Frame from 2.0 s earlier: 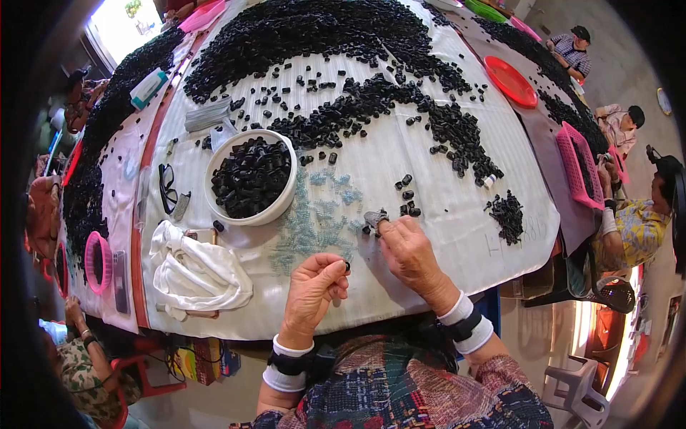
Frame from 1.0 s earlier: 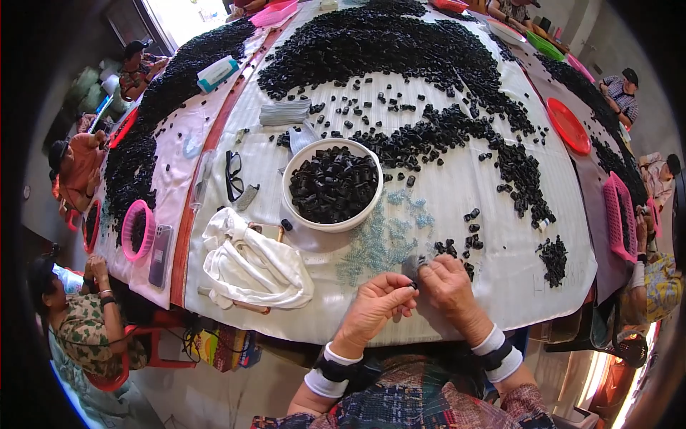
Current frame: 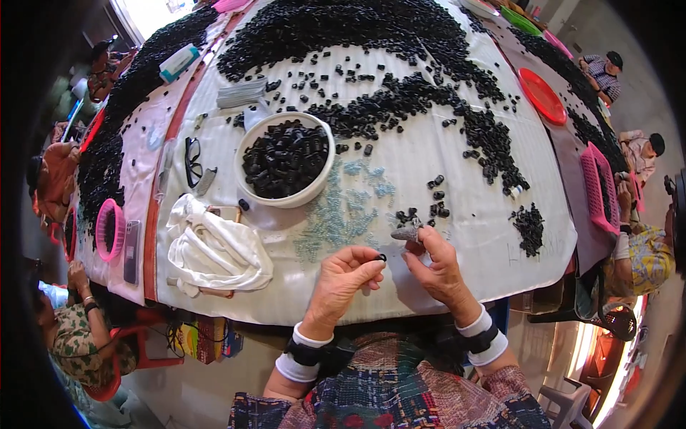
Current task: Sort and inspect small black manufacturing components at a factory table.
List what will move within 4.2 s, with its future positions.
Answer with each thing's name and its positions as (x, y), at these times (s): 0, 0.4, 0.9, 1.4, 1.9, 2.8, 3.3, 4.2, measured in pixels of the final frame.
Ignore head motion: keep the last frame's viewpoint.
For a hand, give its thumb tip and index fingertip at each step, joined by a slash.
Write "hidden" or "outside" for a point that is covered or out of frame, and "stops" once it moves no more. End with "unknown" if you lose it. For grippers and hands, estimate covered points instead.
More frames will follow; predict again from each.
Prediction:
left hand: (378, 263)/(378, 256) (390, 260)/(386, 255) (389, 257)/(389, 257) (381, 249)/(384, 257) (375, 249)/(382, 247) (369, 256)/(374, 242) (372, 260)/(377, 249) (389, 270)/(389, 258)
right hand: (409, 254)/(408, 241) (417, 252)/(419, 238) (404, 260)/(399, 243) (394, 259)/(393, 238) (414, 255)/(417, 235) (412, 256)/(412, 242) (410, 259)/(412, 240) (406, 267)/(407, 255)

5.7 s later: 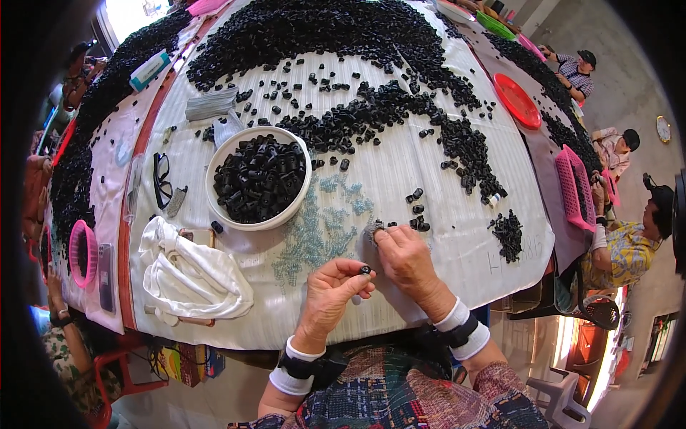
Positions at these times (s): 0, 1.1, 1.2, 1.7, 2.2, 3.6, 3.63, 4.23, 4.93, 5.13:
small black plastic cap: (366, 269) (385, 276) (384, 276) (385, 278) (380, 275) (385, 286) (385, 285) (388, 279) (364, 258) (304, 205)
left hand: (363, 277)/(362, 267) (384, 284)/(381, 275) (384, 284)/(382, 276) (380, 282)/(379, 276) (375, 278)/(378, 276) (377, 282)/(380, 280) (376, 282)/(379, 281) (381, 284)/(384, 280) (359, 265)/(362, 259) (296, 211)/(303, 209)
right hand: (386, 249)/(380, 236) (394, 274)/(396, 258) (394, 274)/(396, 260) (396, 285)/(397, 273) (389, 290)/(396, 266) (382, 290)/(394, 281) (382, 291)/(393, 281) (388, 298)/(403, 269) (427, 259)/(433, 241) (427, 253)/(433, 236)

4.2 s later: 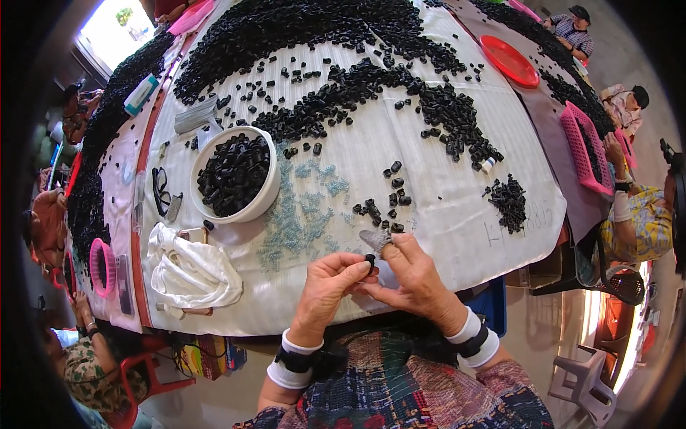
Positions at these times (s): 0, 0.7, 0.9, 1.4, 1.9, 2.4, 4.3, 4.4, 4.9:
small black plastic cap: (370, 260) (340, 239) (274, 194) hidden hidden hidden hidden hidden hidden
small black plastic cap: hidden hidden hidden (401, 225) (353, 241) (315, 243) (363, 253) stops
left hand: (362, 265)/(367, 260) (335, 246)/(340, 240) (266, 201)/(274, 198) (272, 201)/(278, 198) (345, 243)/(348, 237) (307, 245)/(313, 233) (359, 260)/(361, 248) stops
right hand: (371, 279)/(381, 248) (413, 236)/(416, 216) (416, 229)/(418, 210) (401, 234)/(404, 209) (379, 253)/(374, 230) (396, 240)/(391, 225) (377, 258)/(371, 241) (378, 257)/(372, 240) (418, 220)/(414, 208)

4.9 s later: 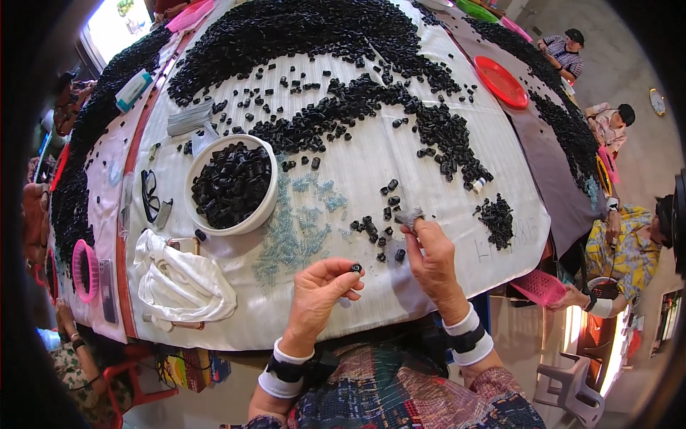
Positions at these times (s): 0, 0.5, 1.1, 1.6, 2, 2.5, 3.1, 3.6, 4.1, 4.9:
small black plastic cap: (356, 268) (357, 270) (362, 270) (365, 272) (366, 273) (369, 281) stops
left hand: (353, 274)/(355, 265) (353, 277)/(355, 269) (361, 279)/(361, 268) (363, 281)/(362, 269) (364, 281)/(363, 271) stops
right hand: (411, 237)/(408, 226) (393, 232)/(389, 222) (380, 262)/(382, 239) (376, 270)/(377, 249) (377, 271)/(375, 255) (370, 291)/(371, 272) (360, 295)/(369, 274) (367, 287)/(376, 271) (363, 288)/(371, 270) (362, 286)/(370, 276)

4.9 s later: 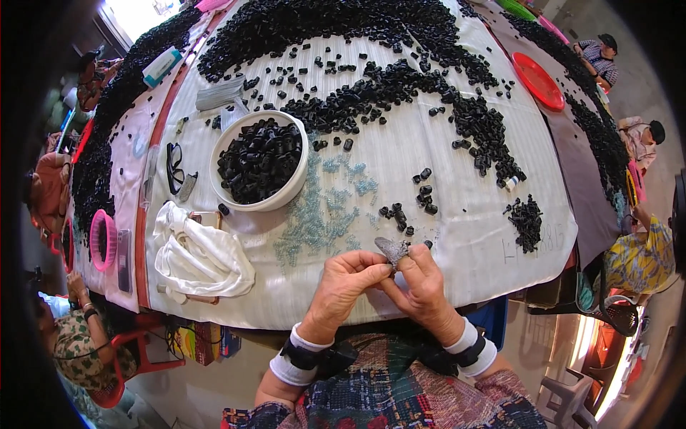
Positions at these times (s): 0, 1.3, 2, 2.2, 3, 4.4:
right hand: (385, 274)/(394, 265) (400, 266)/(403, 258) (378, 278)/(387, 256) (376, 278)/(385, 253) (383, 274)/(395, 262) (383, 269)/(395, 259)

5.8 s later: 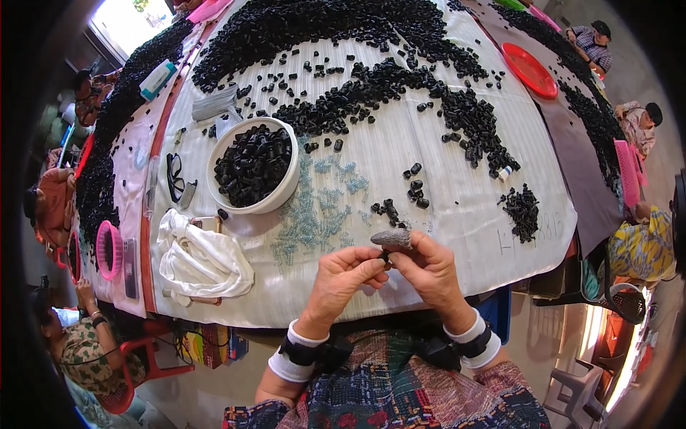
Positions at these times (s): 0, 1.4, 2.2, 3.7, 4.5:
right hand: (391, 256)/(392, 246) (403, 259)/(402, 238) (398, 259)/(396, 245) (374, 273)/(380, 241) (378, 271)/(386, 251)

